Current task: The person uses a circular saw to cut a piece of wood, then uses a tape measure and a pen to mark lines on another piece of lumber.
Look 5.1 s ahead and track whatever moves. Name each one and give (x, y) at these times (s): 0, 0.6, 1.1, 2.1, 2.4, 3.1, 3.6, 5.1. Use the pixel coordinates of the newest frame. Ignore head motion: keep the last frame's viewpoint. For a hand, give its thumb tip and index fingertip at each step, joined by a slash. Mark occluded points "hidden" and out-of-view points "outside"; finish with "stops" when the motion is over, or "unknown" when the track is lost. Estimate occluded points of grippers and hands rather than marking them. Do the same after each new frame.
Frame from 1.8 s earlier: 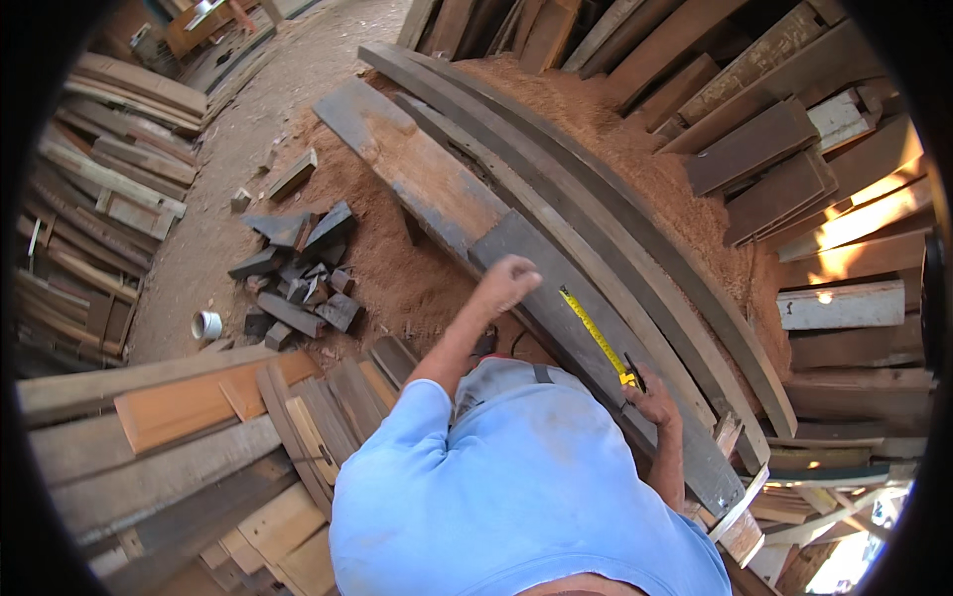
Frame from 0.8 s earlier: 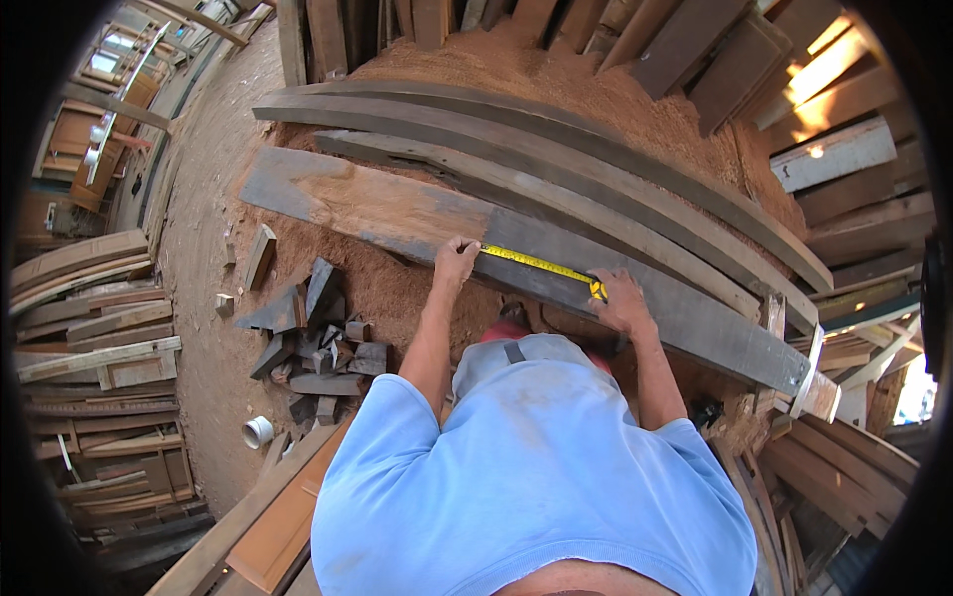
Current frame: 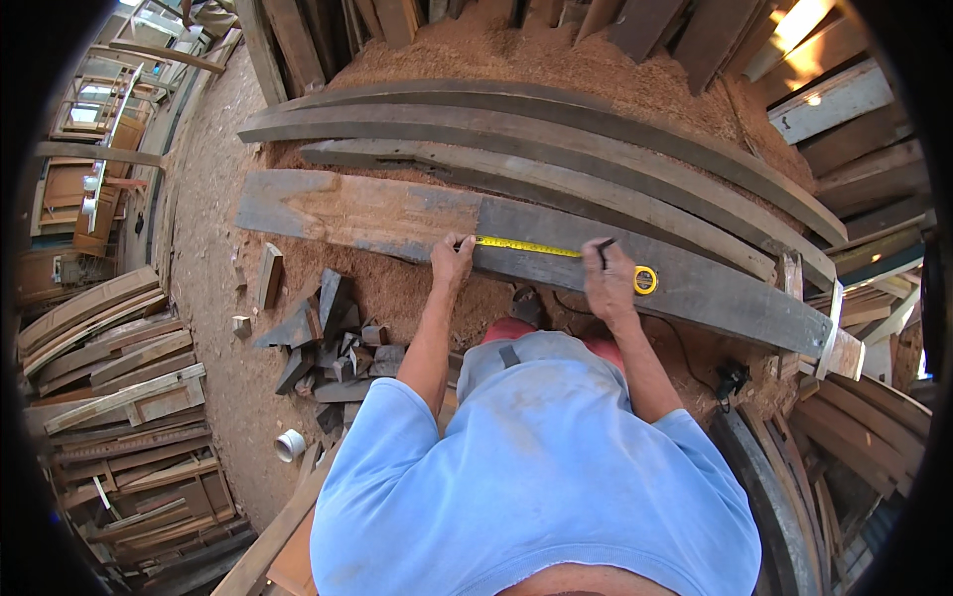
yellow tape measure: (645, 280) (644, 282) (645, 282) (644, 282) (644, 282) (646, 284) (635, 278) (625, 279)
black pen: (603, 252) (522, 272) (523, 266) (526, 268) (525, 268) (526, 266) (643, 283) (633, 284)
left hand: (471, 239)/(468, 242) (472, 241)/(469, 245) (474, 241)/(471, 244) (474, 242)/(471, 246) (474, 244)/(472, 246) (475, 243)/(473, 246) (478, 240)/(478, 244) (478, 281)/(478, 265)
right hand: (581, 255)/(586, 251) (506, 266)/(509, 254) (502, 258)/(504, 251) (505, 259)/(507, 253) (505, 259)/(507, 253) (506, 256)/(506, 248) (626, 289)/(640, 257) (623, 294)/(622, 264)

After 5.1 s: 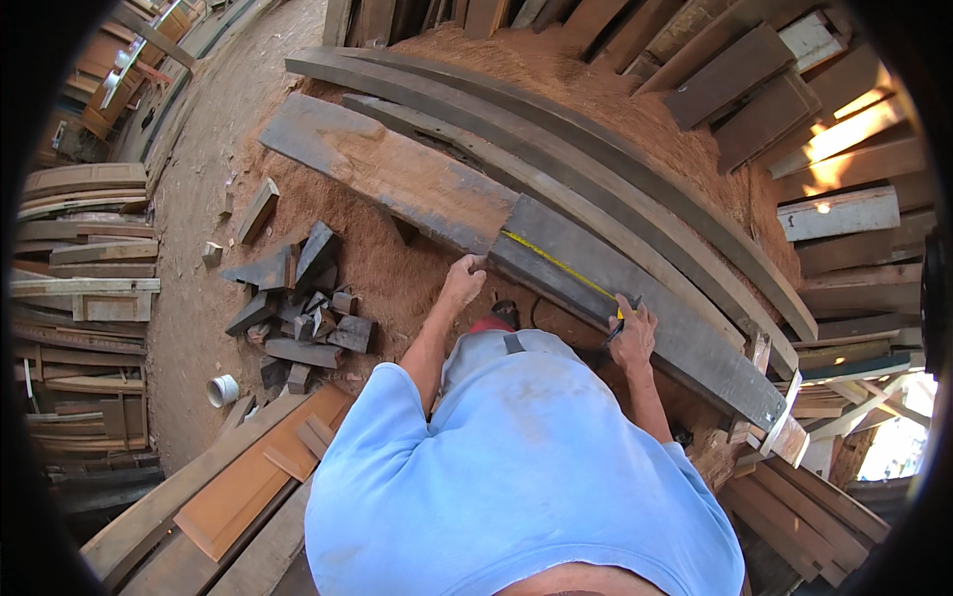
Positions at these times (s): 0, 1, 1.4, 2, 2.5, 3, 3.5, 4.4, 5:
left hand: (481, 273)/(484, 259) (498, 230)/(496, 229) (508, 242)/(493, 227) (508, 242)/(493, 228) (508, 242)/(491, 228) (508, 243)/(492, 229) (499, 230)/(492, 232) stops

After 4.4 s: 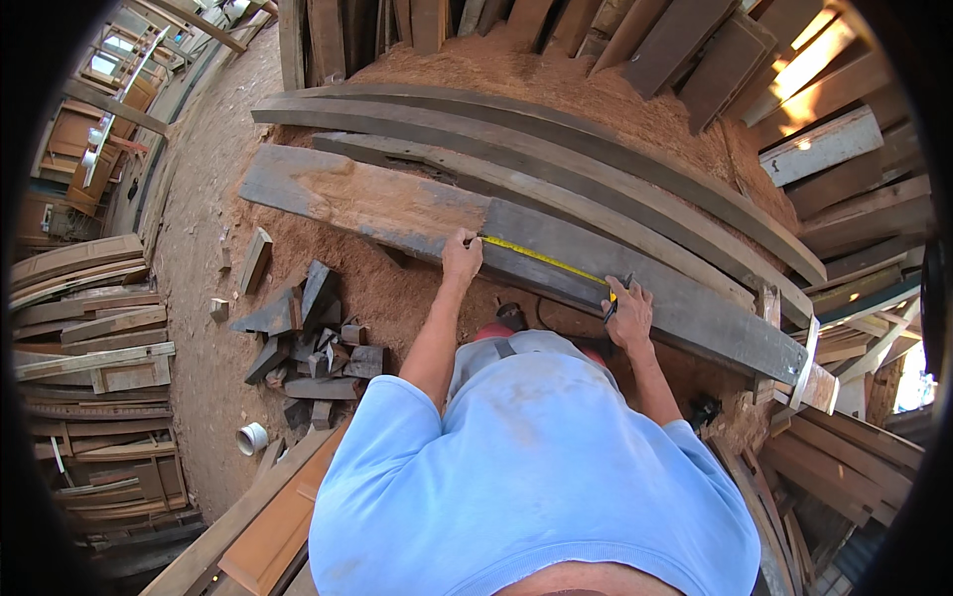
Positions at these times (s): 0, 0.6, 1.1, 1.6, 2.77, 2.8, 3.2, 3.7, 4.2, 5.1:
yellow tape measure: (612, 297) (613, 288) (584, 276) (575, 274) stops
black pen: (618, 295) (614, 293) (581, 292) (540, 266) (525, 264) stops
right hand: (606, 306)/(611, 277) (608, 302)/(611, 272) (566, 286)/(578, 259) (526, 255)/(528, 243) (508, 258)/(511, 251) stops

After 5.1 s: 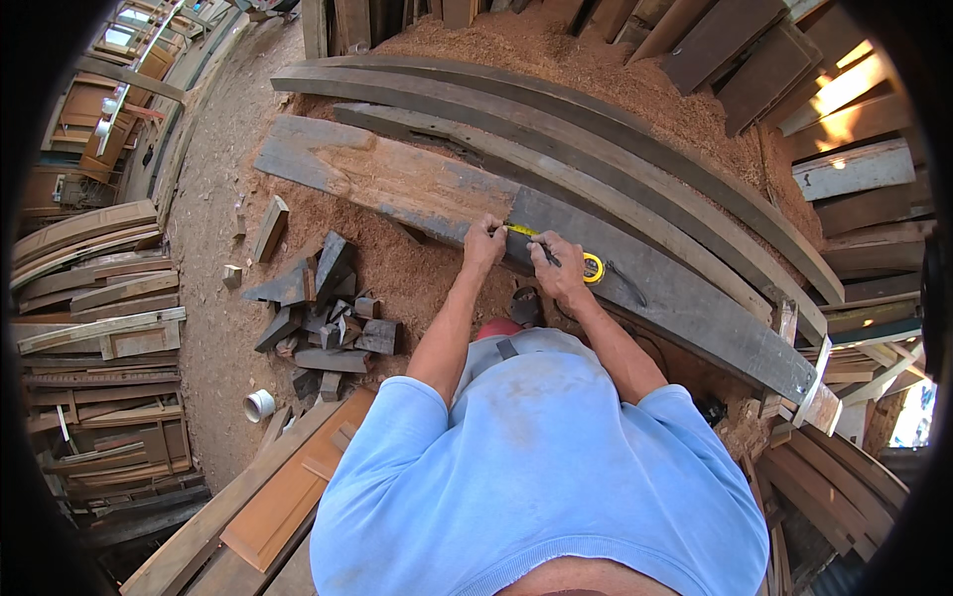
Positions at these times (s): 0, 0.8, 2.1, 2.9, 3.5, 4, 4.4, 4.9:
yellow tape measure: (593, 268) (581, 262) (637, 290) (642, 286) (655, 294) (654, 293) (645, 292) (606, 268)
black pen: (549, 255) (590, 251) (645, 280) (647, 289) (662, 294) (660, 293) (651, 292) (576, 270)
left hand: (503, 228)/(498, 227) (504, 226)/(499, 224) (602, 320)/(629, 302) (505, 218)/(498, 212) (544, 259)/(544, 230) (520, 225)/(526, 222) stops
right hand: (532, 248)/(534, 243) (576, 274)/(582, 240) (634, 299)/(636, 271) (639, 297)/(639, 272) (655, 303)/(652, 282) (652, 303)/(651, 279) (640, 296)/(649, 271) (561, 258)/(563, 248)

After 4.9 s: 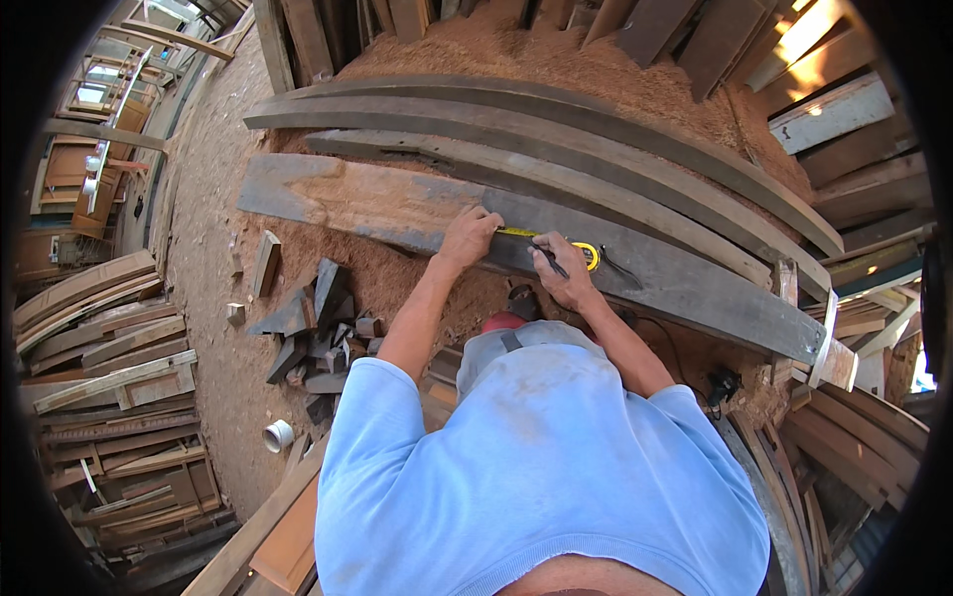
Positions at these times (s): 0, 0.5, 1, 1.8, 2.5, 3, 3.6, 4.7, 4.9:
yellow tape measure: (585, 256) (586, 256) (578, 247) (615, 269) stops
black pen: (552, 262) (547, 255) (567, 267) (618, 269) stops
left hand: (490, 228)/(499, 223) (489, 230)/(501, 224) (491, 226)/(499, 223) (473, 223)/(469, 222) (482, 245)/(474, 230) (473, 255)/(472, 241) stops
right hand: (535, 253)/(537, 243) (531, 249)/(533, 242) (546, 256)/(549, 234) (609, 281)/(609, 253) stops

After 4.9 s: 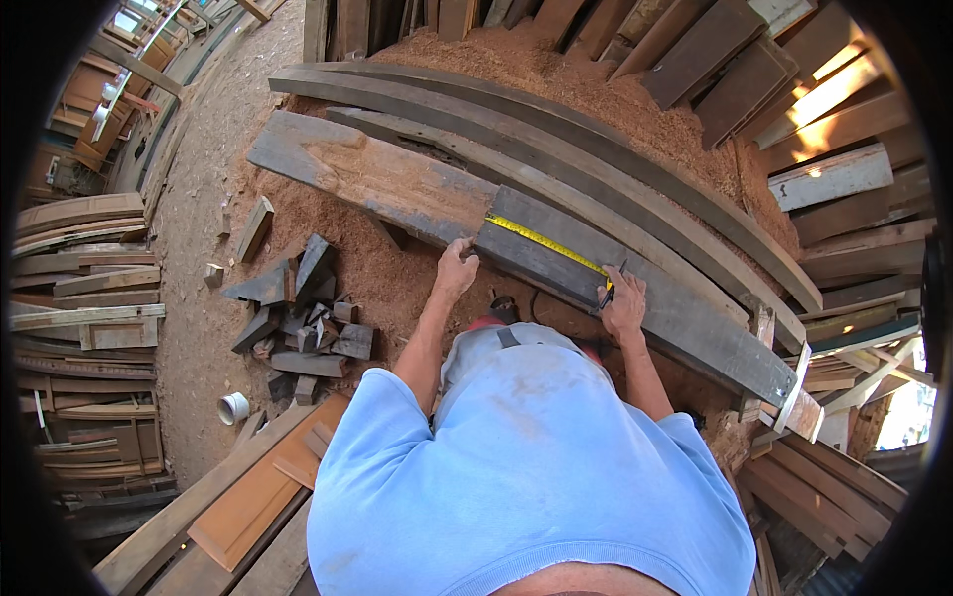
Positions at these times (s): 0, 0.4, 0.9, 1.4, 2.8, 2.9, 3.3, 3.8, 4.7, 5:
black pen: (614, 286) (615, 282) (611, 287) (612, 286) (607, 282) (604, 279) (535, 259) (528, 256) (575, 275) (605, 291)
left hand: (473, 256)/(471, 240) (472, 252)/(470, 235) (477, 243)/(476, 224) stops
right hand: (603, 290)/(608, 267) (605, 287)/(607, 267) (602, 293)/(604, 272) (601, 292)/(605, 269) (599, 287)/(606, 264) (594, 281)/(602, 257) (521, 253)/(527, 236) (513, 243)/(512, 236) (566, 271)/(573, 245) (596, 289)/(603, 262)

